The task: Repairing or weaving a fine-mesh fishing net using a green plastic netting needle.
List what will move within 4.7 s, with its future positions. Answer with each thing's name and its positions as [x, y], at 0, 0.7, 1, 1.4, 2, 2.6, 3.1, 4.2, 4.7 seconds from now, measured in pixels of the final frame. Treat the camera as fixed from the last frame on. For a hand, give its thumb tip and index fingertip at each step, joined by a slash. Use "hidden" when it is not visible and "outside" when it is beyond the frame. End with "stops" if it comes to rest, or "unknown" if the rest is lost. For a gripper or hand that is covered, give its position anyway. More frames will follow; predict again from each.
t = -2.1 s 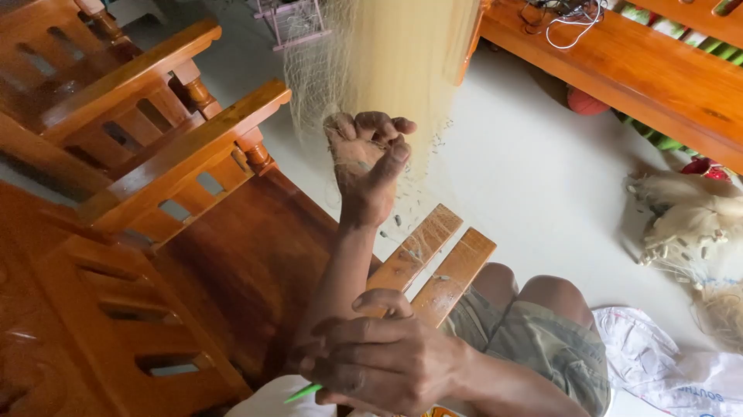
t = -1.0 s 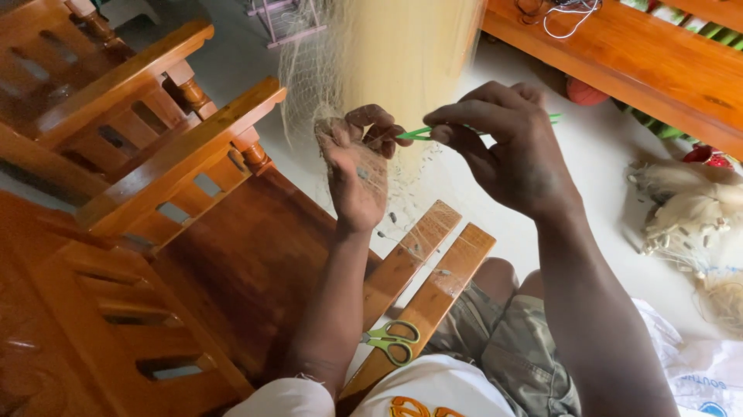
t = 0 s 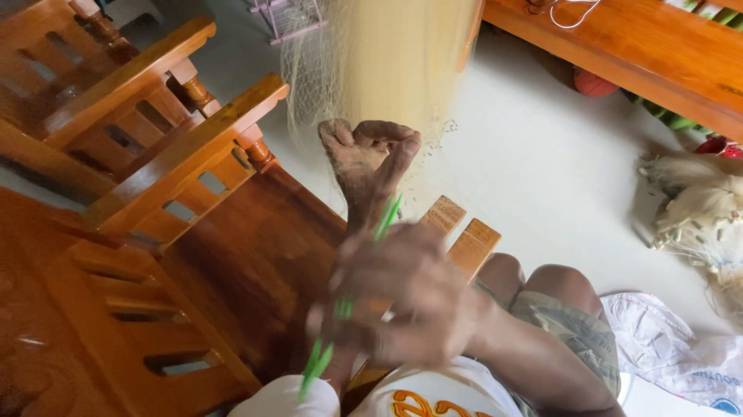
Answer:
green plastic netting needle: [348, 299] [345, 353] [378, 330] [366, 370] [392, 398] [439, 371] [484, 325] [459, 121] [424, 115]
pale yellow fine-mesh fishing net: [388, 72] [388, 73] [389, 75] [391, 74] [392, 72] [381, 70] [375, 63] [385, 53] [396, 52]
left hand: [417, 139]/[358, 139] [409, 139]/[359, 135] [414, 144]/[366, 133] [419, 154]/[369, 145] [393, 148]/[362, 144] [406, 140]/[371, 140] [404, 126]/[376, 129] [409, 114]/[408, 133] [416, 121]/[406, 115]
right hand: [318, 326]/[315, 316] outside/[319, 414] outside/[317, 415] [381, 395]/[338, 399] [402, 401]/[364, 401] [449, 374]/[415, 373] [435, 354]/[435, 342] [450, 123]/[455, 100] [413, 120]/[408, 92]

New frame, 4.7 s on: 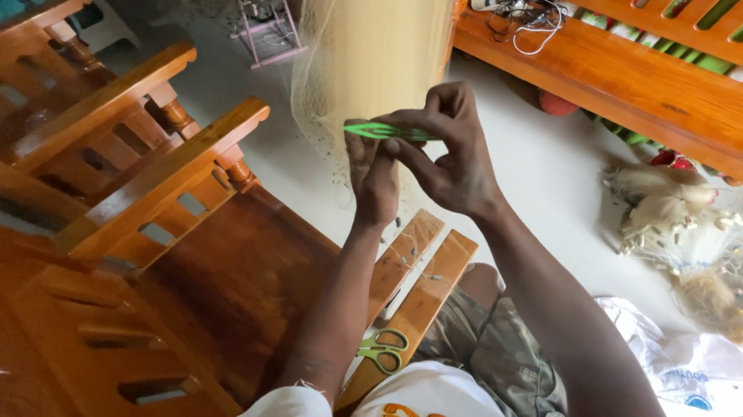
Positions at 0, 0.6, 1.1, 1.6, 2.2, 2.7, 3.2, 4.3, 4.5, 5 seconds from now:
green plastic netting needle: [401, 132] [511, 63] [484, 93] [409, 112] [423, 90] [419, 51] [483, 71] [448, 287] [444, 276] [429, 276]
pale yellow fine-mesh fishing net: [374, 76] [377, 87] [370, 88] [377, 85] [375, 96] [374, 93] [367, 98] [370, 96] [365, 89] [374, 81]
left hand: [394, 139]/[384, 133] [377, 124]/[376, 137] [371, 136]/[372, 140] [410, 149]/[370, 141] [417, 143]/[379, 134] [418, 148]/[388, 145] [408, 153]/[391, 145] [420, 154]/[392, 146] [381, 147]/[364, 136] [383, 146]/[349, 146]
right hand: [391, 137]/[386, 112] [520, 51]/[532, 21] [430, 115]/[423, 118] [415, 120]/[391, 97] [427, 93]/[417, 88] [430, 58]/[429, 66] [477, 133]/[487, 60] [420, 277]/[407, 268] [418, 264]/[408, 252] [408, 267]/[400, 255]

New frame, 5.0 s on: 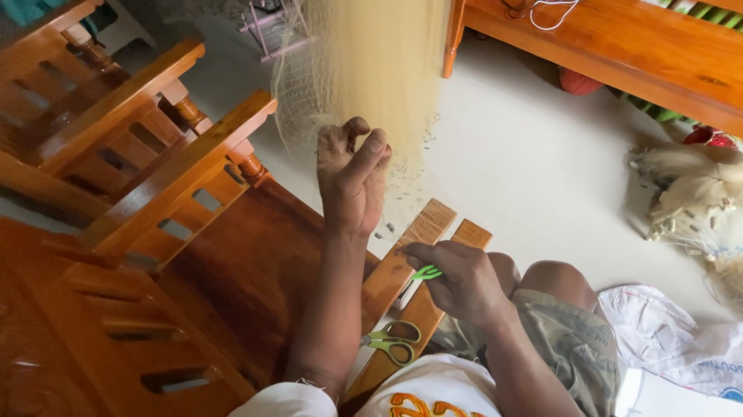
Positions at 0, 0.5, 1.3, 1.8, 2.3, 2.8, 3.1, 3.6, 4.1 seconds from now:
green plastic netting needle: [434, 272] [495, 233] [473, 154] [396, 198] [387, 404] [525, 84] [468, 85] [444, 235] [495, 334]
pale yellow fine-mesh fishing net: [371, 72] [374, 74] [376, 77] [377, 73] [359, 87] [354, 91] [354, 93] [360, 94] [364, 92]
left hand: [383, 140]/[349, 141] [355, 150]/[350, 152] [378, 159]/[383, 152] [383, 155]/[402, 144] [390, 172]/[365, 147] [405, 163]/[382, 138] [410, 172]/[382, 146] [397, 163]/[383, 157] [390, 165]/[378, 162]
right hand: [413, 262]/[405, 251] [475, 250]/[469, 205] [443, 154]/[442, 138] [392, 214]/[382, 219] [387, 391]/[387, 391] [505, 97]/[445, 117] [462, 100]/[426, 132] [433, 241]/[423, 234] [514, 356]/[494, 335]

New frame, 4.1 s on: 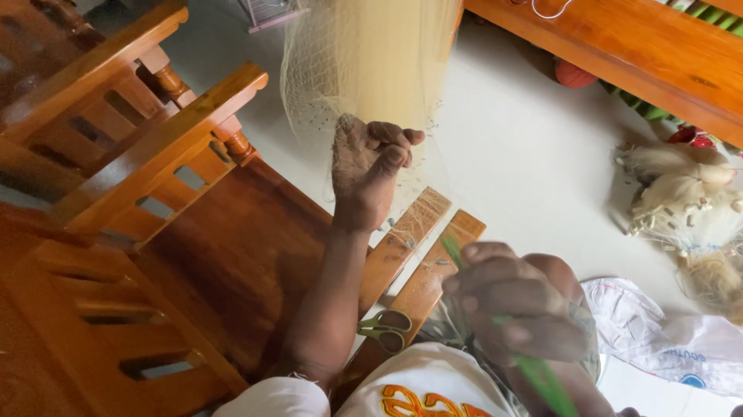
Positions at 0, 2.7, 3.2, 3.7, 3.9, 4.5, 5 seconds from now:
green plastic netting needle: [511, 336] hidden [545, 357] [499, 136] [492, 133] [443, 135] [448, 147]
pale yellow fine-mesh fishing net: [374, 67] [349, 72] [331, 78] [350, 75] [354, 72] [359, 63] [366, 65]
left hand: [398, 149]/[384, 146] [394, 151]/[384, 148] [398, 155]/[381, 159] [384, 142]/[371, 152] [381, 136]/[369, 148] [391, 139]/[387, 144] [409, 136]/[395, 143]

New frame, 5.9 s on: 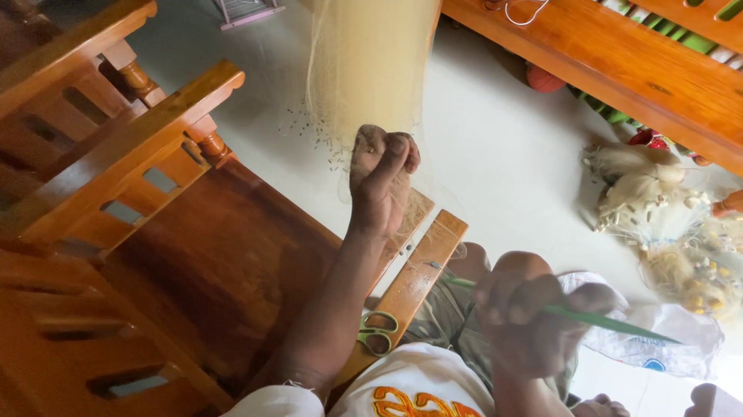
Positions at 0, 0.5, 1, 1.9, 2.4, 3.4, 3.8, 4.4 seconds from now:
green plastic netting needle: [551, 309] [640, 272] [466, 240] [465, 230] [446, 193] [543, 172] [419, 313] [442, 160]
pale yellow fine-mesh fishing net: [369, 70] [358, 63] [347, 57] [363, 60] [366, 64] [370, 64] [357, 68] [357, 65]
left hand: [401, 146]/[380, 154] [421, 127]/[385, 138] [410, 124]/[392, 141] [369, 134]/[376, 137] [382, 149]/[360, 148] [406, 157]/[384, 154] [403, 163]/[369, 152] [375, 174]/[363, 161]
right hand: [567, 312]/[569, 305] [549, 277]/[562, 282] [447, 244]/[436, 237] [450, 232]/[440, 217] [453, 194]/[444, 179] [550, 182]/[546, 156] [407, 327]/[401, 298] [425, 161]/[416, 154]

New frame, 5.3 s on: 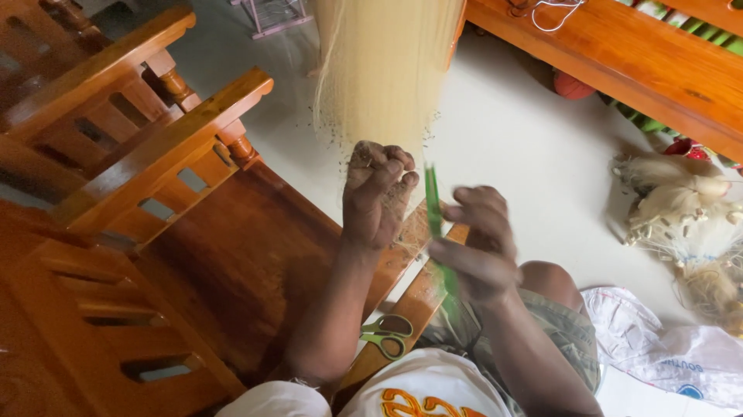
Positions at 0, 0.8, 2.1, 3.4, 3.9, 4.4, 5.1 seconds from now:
green plastic netting needle: [440, 241] [457, 223] [460, 240] [416, 239] [473, 129] [433, 141] [397, 138]
pale yellow fine-mesh fishing net: [383, 75] [376, 86] [374, 96] [375, 89] [377, 87] [381, 82] [383, 81]
left hand: [401, 165]/[381, 163] [393, 166]/[376, 165] [394, 175]/[376, 171] [390, 153]/[374, 165] [386, 161]/[369, 163] [405, 161]/[389, 154] [416, 171]/[417, 164]
right hand: [435, 252]/[425, 252] [436, 220]/[429, 231] [440, 244]/[440, 260] [404, 272]/[393, 222] [432, 134]/[430, 125] [424, 140]/[427, 121] [392, 168]/[391, 127]

